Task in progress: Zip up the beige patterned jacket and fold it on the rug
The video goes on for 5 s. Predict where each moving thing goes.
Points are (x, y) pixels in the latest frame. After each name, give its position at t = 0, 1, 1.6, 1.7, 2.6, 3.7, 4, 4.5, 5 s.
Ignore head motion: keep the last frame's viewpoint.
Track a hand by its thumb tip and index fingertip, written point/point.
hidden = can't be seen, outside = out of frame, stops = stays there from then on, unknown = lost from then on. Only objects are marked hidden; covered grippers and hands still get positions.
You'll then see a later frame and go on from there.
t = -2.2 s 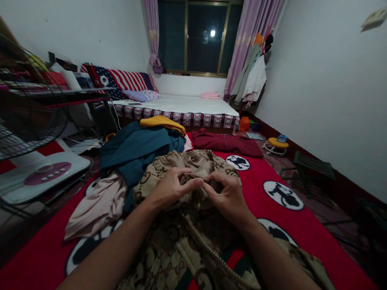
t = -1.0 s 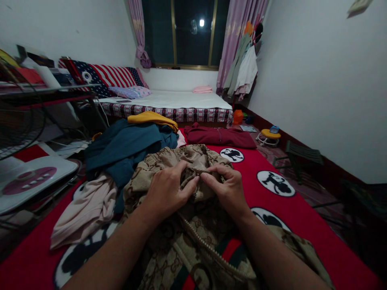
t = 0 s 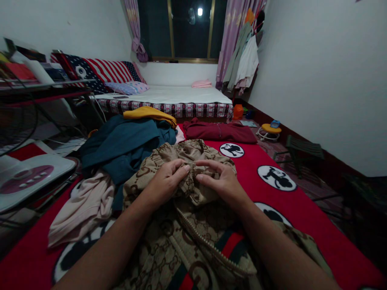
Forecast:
beige patterned jacket: (192, 219) (193, 219) (185, 210) (185, 212) (193, 216) stops
left hand: (192, 166)/(189, 174) (197, 178)/(194, 178) (173, 155)/(175, 164) unknown
right hand: (196, 177)/(194, 167) (203, 172)/(204, 175) (196, 189)/(194, 187) (199, 195)/(195, 191) (203, 176)/(209, 184) (201, 181)/(215, 188) (200, 180)/(215, 187) (202, 174)/(211, 185) (205, 170)/(207, 180)

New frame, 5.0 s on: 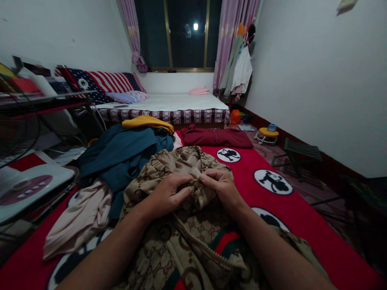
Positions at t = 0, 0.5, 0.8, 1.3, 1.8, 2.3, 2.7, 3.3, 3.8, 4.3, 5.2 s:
beige patterned jacket: (189, 224) (191, 226) (192, 228) (187, 228) (188, 230) (186, 230) (187, 236) (188, 242) (189, 239) (189, 241) (196, 234)
left hand: (193, 187)/(196, 192) (194, 175)/(202, 175) (199, 179)/(204, 180) (198, 163)/(195, 166) (201, 168)/(194, 171) (199, 171)/(191, 174) (199, 169)/(190, 173) (204, 159)/(204, 162) (198, 170)/(192, 172) (193, 174)/(189, 177) (193, 193)/(180, 193)
right hand: (199, 176)/(202, 186) (203, 174)/(202, 177) (204, 170)/(207, 176) (202, 176)/(201, 166) (200, 174)/(196, 170) (196, 175)/(194, 176) (196, 175)/(198, 179) (205, 169)/(206, 179) (198, 174)/(201, 176) (192, 185)/(192, 190) (209, 164)/(208, 169)

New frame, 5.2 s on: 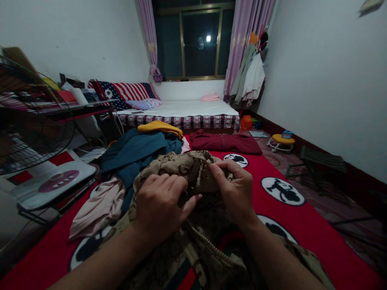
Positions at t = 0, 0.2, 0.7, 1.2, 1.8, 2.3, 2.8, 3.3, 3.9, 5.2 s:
beige patterned jacket: (197, 229) (198, 228) (197, 229) (191, 227) (192, 226) (196, 231) (193, 233) (192, 232) (186, 233) (188, 235)
left hand: (196, 192)/(184, 191) (198, 190)/(186, 186) (194, 175)/(195, 176) unknown
right hand: (212, 166)/(211, 171) (212, 167)/(212, 171) (215, 164)/(215, 169) (212, 166)/(212, 173) (208, 171)/(211, 179) (229, 154)/(230, 164) (206, 182)/(207, 189) (201, 177)/(215, 190) (207, 171)/(206, 176) (195, 184)/(199, 195)

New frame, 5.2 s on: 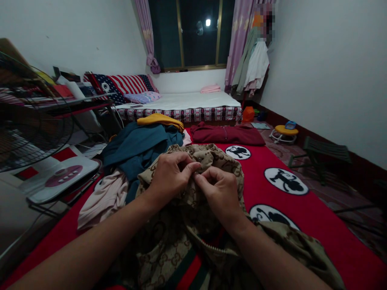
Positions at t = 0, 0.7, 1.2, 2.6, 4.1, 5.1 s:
beige patterned jacket: (192, 224) (182, 213) (188, 203) (181, 248) (194, 224) (195, 215)
left hand: (199, 164)/(192, 170) (168, 121)/(163, 124) (197, 84)/(187, 92) (149, 161)/(142, 162) (177, 151)/(175, 156) (182, 189)/(177, 189)
right hand: (197, 175)/(201, 186) (186, 161)/(192, 170) (198, 138)/(202, 145) (191, 214)/(188, 192) (246, 173)/(230, 172) (194, 170)/(190, 166)

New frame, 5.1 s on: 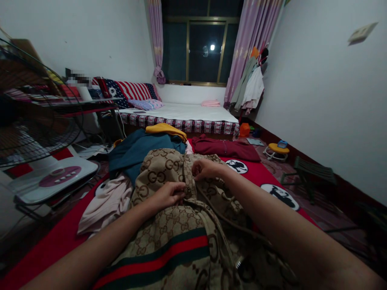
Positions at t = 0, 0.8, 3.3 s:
beige patterned jacket: (197, 226) (197, 227) (192, 212)
left hand: (187, 198)/(181, 198) (184, 197)/(180, 200) (183, 149)/(182, 128)
right hand: (197, 181)/(193, 176) (198, 175)/(198, 174) (236, 223)/(234, 223)

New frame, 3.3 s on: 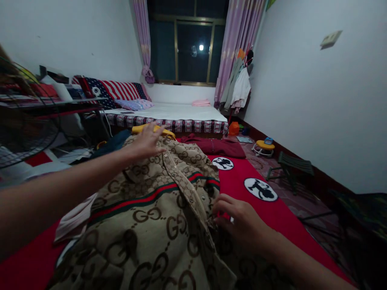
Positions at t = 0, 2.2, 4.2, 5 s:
beige patterned jacket: (175, 209) (182, 172) (177, 218) (172, 217)
left hand: (167, 148)/(166, 127) (142, 134)/(137, 127) (150, 269)/(141, 275) (155, 213)/(154, 214)
right hand: (217, 216)/(215, 217) (226, 137)/(226, 124) outside (176, 213)/(175, 203)

